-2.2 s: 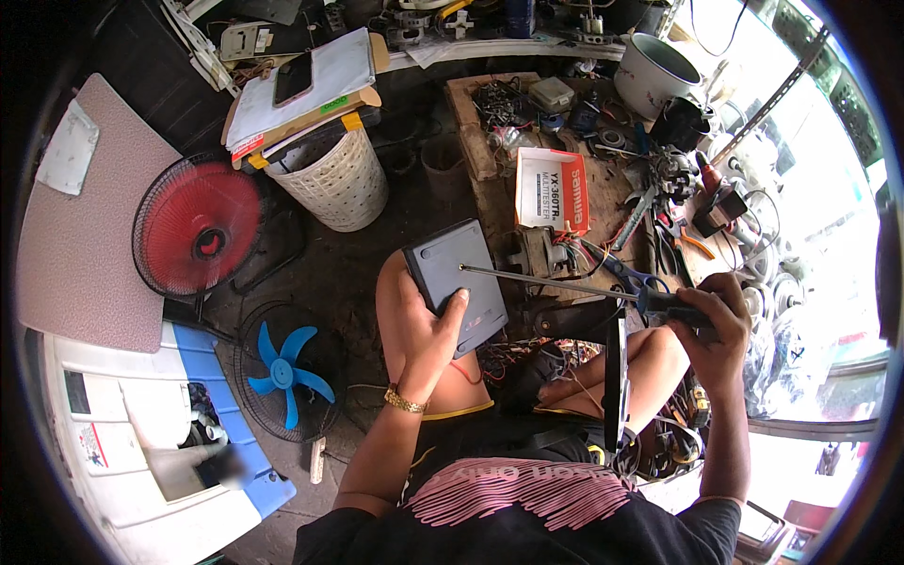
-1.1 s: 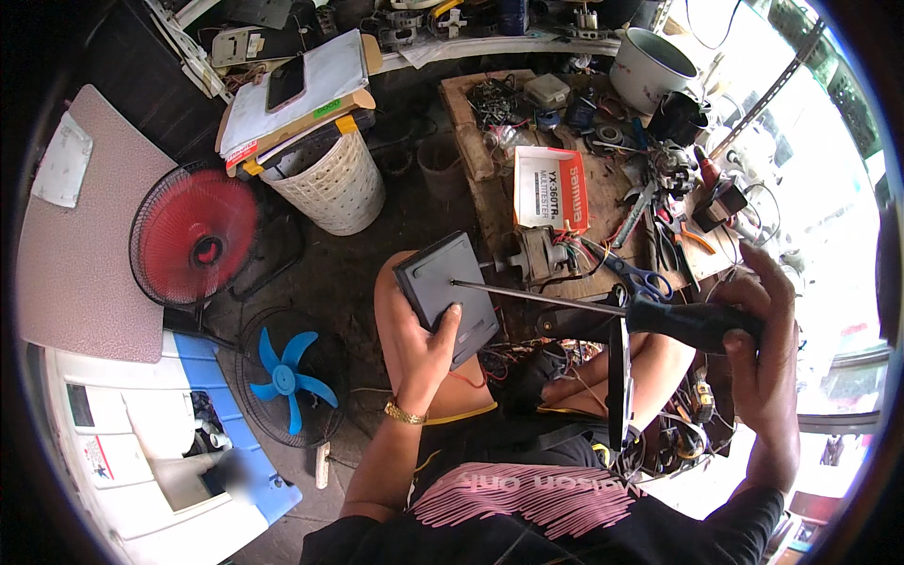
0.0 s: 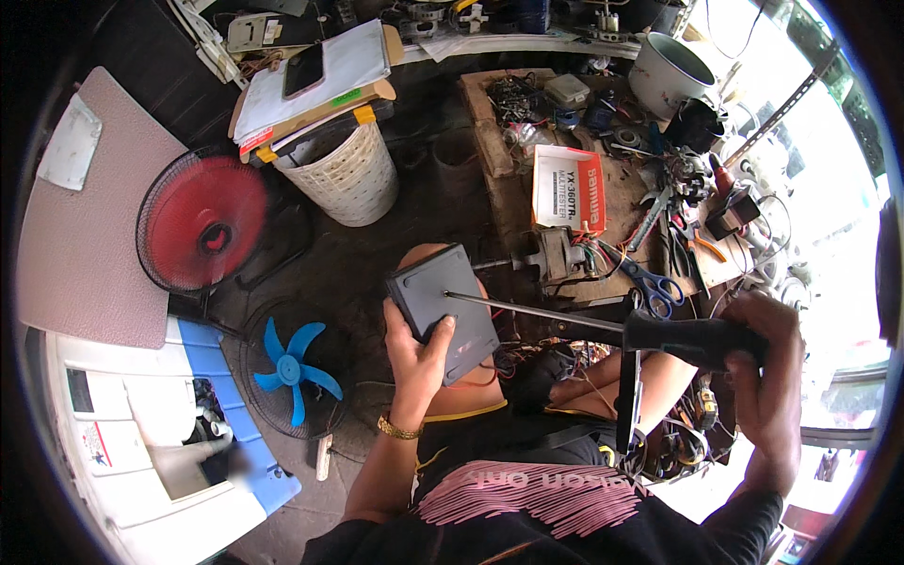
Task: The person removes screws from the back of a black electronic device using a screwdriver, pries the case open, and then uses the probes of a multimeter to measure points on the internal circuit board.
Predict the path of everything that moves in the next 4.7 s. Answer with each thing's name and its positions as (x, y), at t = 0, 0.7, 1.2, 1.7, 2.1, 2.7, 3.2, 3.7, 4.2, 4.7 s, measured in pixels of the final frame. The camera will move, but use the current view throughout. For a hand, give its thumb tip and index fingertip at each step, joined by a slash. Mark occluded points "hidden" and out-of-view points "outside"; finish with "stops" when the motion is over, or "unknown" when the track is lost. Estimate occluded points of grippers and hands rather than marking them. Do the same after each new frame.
long screwdriver with black and blue handle: (619, 328) (582, 286) (544, 305) (576, 314) (577, 316) (576, 314) (578, 290) (571, 312) (553, 315) (532, 316)
left hand: (447, 316)/(418, 288) (437, 318)/(413, 291) (441, 314)/(388, 272) (453, 304)/(412, 265) (450, 299)/(411, 263) (451, 300)/(412, 263) (445, 302)/(407, 265) (440, 296)/(409, 263) stops
right hand: (734, 373)/(756, 283) (714, 315)/(691, 176) (696, 377)/(677, 320) (688, 320)/(669, 302) (660, 363)/(676, 320) (666, 353)/(667, 317) (685, 272)/(676, 267) (648, 309)/(650, 314) (686, 386)/(653, 320) (643, 365)/(631, 299)

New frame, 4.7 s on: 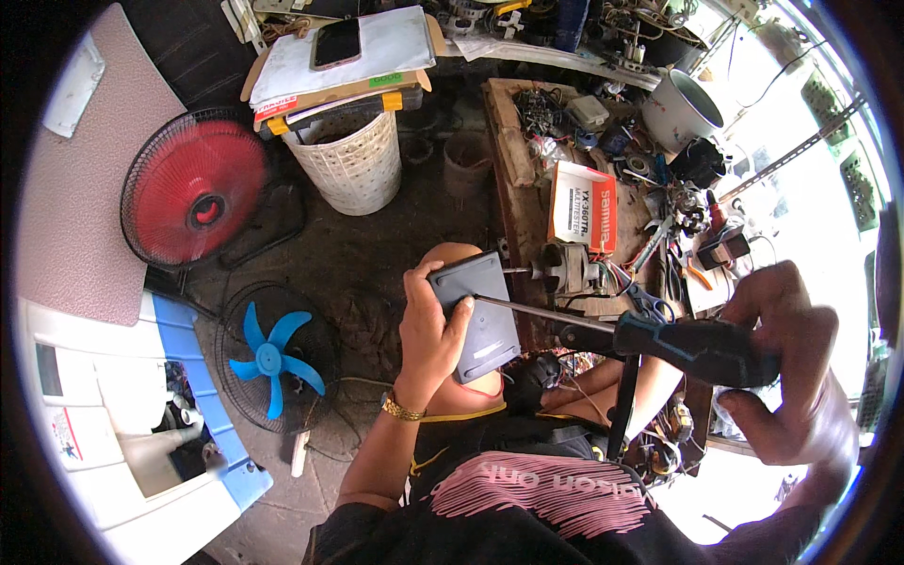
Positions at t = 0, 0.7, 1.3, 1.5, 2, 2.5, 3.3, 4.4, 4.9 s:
black analog multimeter: (475, 315) (478, 314) (484, 315) (479, 316) (477, 316) (492, 312) (480, 312) (564, 280) (687, 237)
long screwdriver with black and blue handle: (621, 331) (622, 326) (630, 343) (674, 347) (643, 337) (658, 328) (639, 327) (675, 250) (693, 270)
left hand: (466, 299)/(437, 265) (471, 299)/(441, 264) (473, 302)/(446, 268) (465, 302)/(439, 265) (459, 303)/(433, 267) (475, 297)/(448, 259) (470, 295)/(445, 261) (556, 208)/(618, 195) (680, 165)/(725, 169)
right hand: (703, 372)/(714, 322) (711, 380)/(709, 341) (699, 418)/(695, 389) (703, 410)/(706, 373) (694, 369)/(673, 323) (710, 376)/(715, 304) (689, 363)/(691, 329) (672, 288)/(687, 274) (697, 262)/(661, 241)

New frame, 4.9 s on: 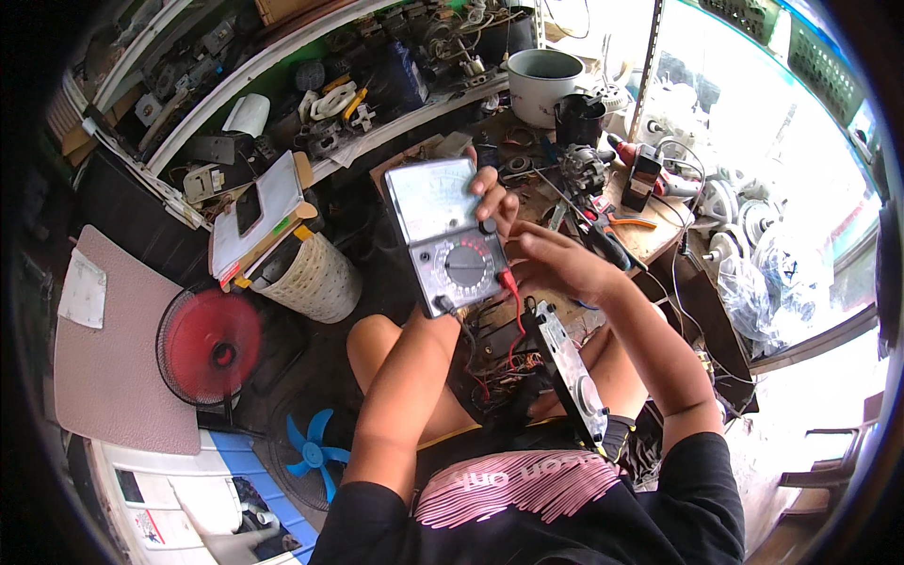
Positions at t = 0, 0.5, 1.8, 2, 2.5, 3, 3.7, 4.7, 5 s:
black analog multimeter: (446, 234) (563, 114) (504, 198) (499, 200) (507, 202) stops
orange and white multimeter box: (467, 234) (467, 234) (510, 233) (504, 235) (514, 214) stops
red test probe with lead: (511, 356) (511, 356) (511, 356) (511, 356) (523, 359) (519, 371) (494, 379) (511, 354) (514, 348)
left hand: (437, 176)/(477, 145) (453, 186)/(446, 183) (481, 209)/(476, 210) (475, 214)/(472, 213) (514, 373)/(506, 367) (534, 386)/(535, 380) (513, 397)/(508, 374) (538, 364)/(526, 353) (526, 353)/(520, 345)
right hand: (523, 234)/(498, 234) (609, 149)/(566, 162) (519, 206)/(534, 204) (513, 205)/(528, 202) (577, 333)/(569, 313) (550, 375)/(531, 358) (547, 324)/(546, 328) (526, 349)/(521, 337) (533, 339)/(530, 326)

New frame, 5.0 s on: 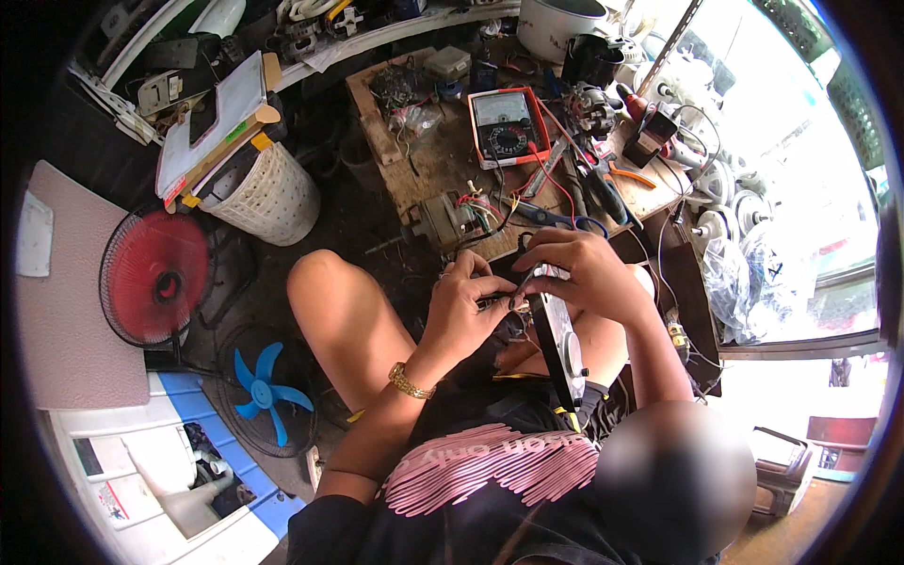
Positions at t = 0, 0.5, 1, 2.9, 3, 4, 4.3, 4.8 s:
red test probe with lead: (517, 297) (480, 331) (517, 294) (708, 236) (705, 235) (552, 273) (555, 273) (782, 200)
black test probe with lead: (493, 299) (492, 304) (564, 317) (614, 316) (603, 310) (532, 276) (533, 276) (768, 190)
left hand: (514, 300)/(508, 289) (477, 323)/(478, 329) (500, 292)/(542, 281) (606, 324)/(609, 322) (599, 316)/(603, 311) (532, 289)/(549, 296) (535, 290)/(549, 294) (463, 310)/(471, 307)
right hand: (530, 286)/(528, 270) (652, 203)/(643, 204) (578, 322)/(582, 299) (693, 227)/(696, 200) (704, 219)/(704, 189) (556, 277)/(538, 252) (555, 280)/(538, 259) (778, 188)/(763, 159)

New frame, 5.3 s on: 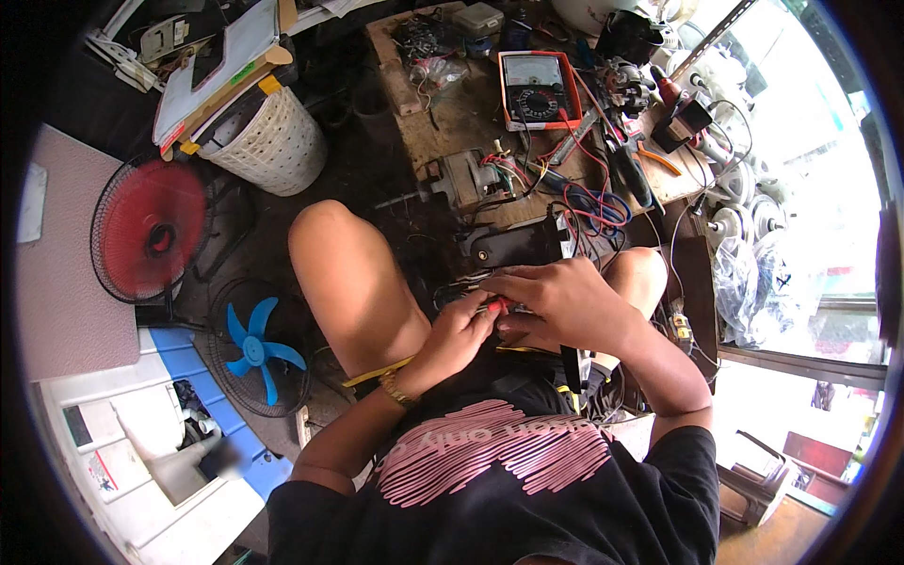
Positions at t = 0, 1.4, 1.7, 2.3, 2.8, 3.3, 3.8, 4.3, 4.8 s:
red test probe with lead: (500, 307) (771, 264) (744, 235) (601, 255) (584, 331) (510, 260) (482, 269) stops
black test probe with lead: (514, 307) (772, 272) (737, 257) (657, 302) (577, 339) (533, 264) (507, 283) (504, 277) (498, 275)
black power plug with cord: (480, 309) (362, 285) (263, 353) (510, 314) (358, 209) (456, 246) (446, 238) (438, 251) (437, 252)
left hand: (495, 304)/(502, 310) (372, 283)/(376, 278) (275, 306)/(273, 277) (489, 320)/(524, 321) (398, 206)/(393, 164) (441, 241)/(455, 217) (449, 244)/(447, 225) (459, 254)/(451, 231) (468, 258)/(449, 232)
right hand: (511, 317)/(501, 287) (796, 261)/(784, 259) (745, 235)/(697, 216) (547, 288)/(533, 260) (558, 358)/(560, 345) (532, 287)/(522, 256) (496, 291)/(504, 266) (493, 289)/(504, 265) (490, 286)/(501, 263)

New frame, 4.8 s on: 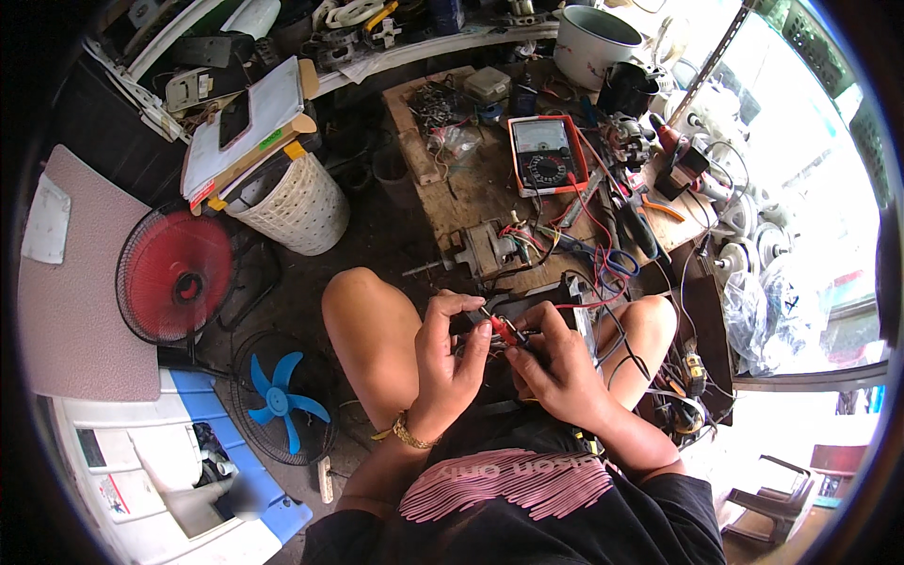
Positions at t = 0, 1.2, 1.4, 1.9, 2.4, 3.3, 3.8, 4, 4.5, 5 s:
red test probe with lead: (501, 329) (447, 331) (424, 336) (427, 346) (422, 344) (484, 298) (485, 309) (483, 311) (471, 314) (470, 323)
black test probe with lead: (520, 338) (643, 220) (577, 230) (559, 223) (568, 220) hidden hidden hidden (590, 208) (570, 192)
black power plug with cord: (466, 319) (400, 311) (377, 317) (379, 324) (374, 321) (438, 280) (442, 285) (440, 286) (430, 287) (433, 294)
left hand: (493, 324)/(476, 301) (417, 303)/(399, 294) (392, 311)/(375, 303) (397, 319)/(378, 307) (388, 315)/(370, 304) (456, 268)/(440, 263) (461, 276)/(447, 269) (457, 278)/(441, 271) (446, 281)/(433, 275) (449, 290)/(435, 279)
right hand: (513, 348)/(522, 327) (649, 206)/(634, 208) (587, 226)/(579, 229) (563, 229)/(558, 227) (573, 224)/(567, 223) (534, 396)/(528, 396) (561, 396)/(539, 390) (562, 400)/(536, 393) (581, 218)/(584, 218) (574, 208)/(570, 206)

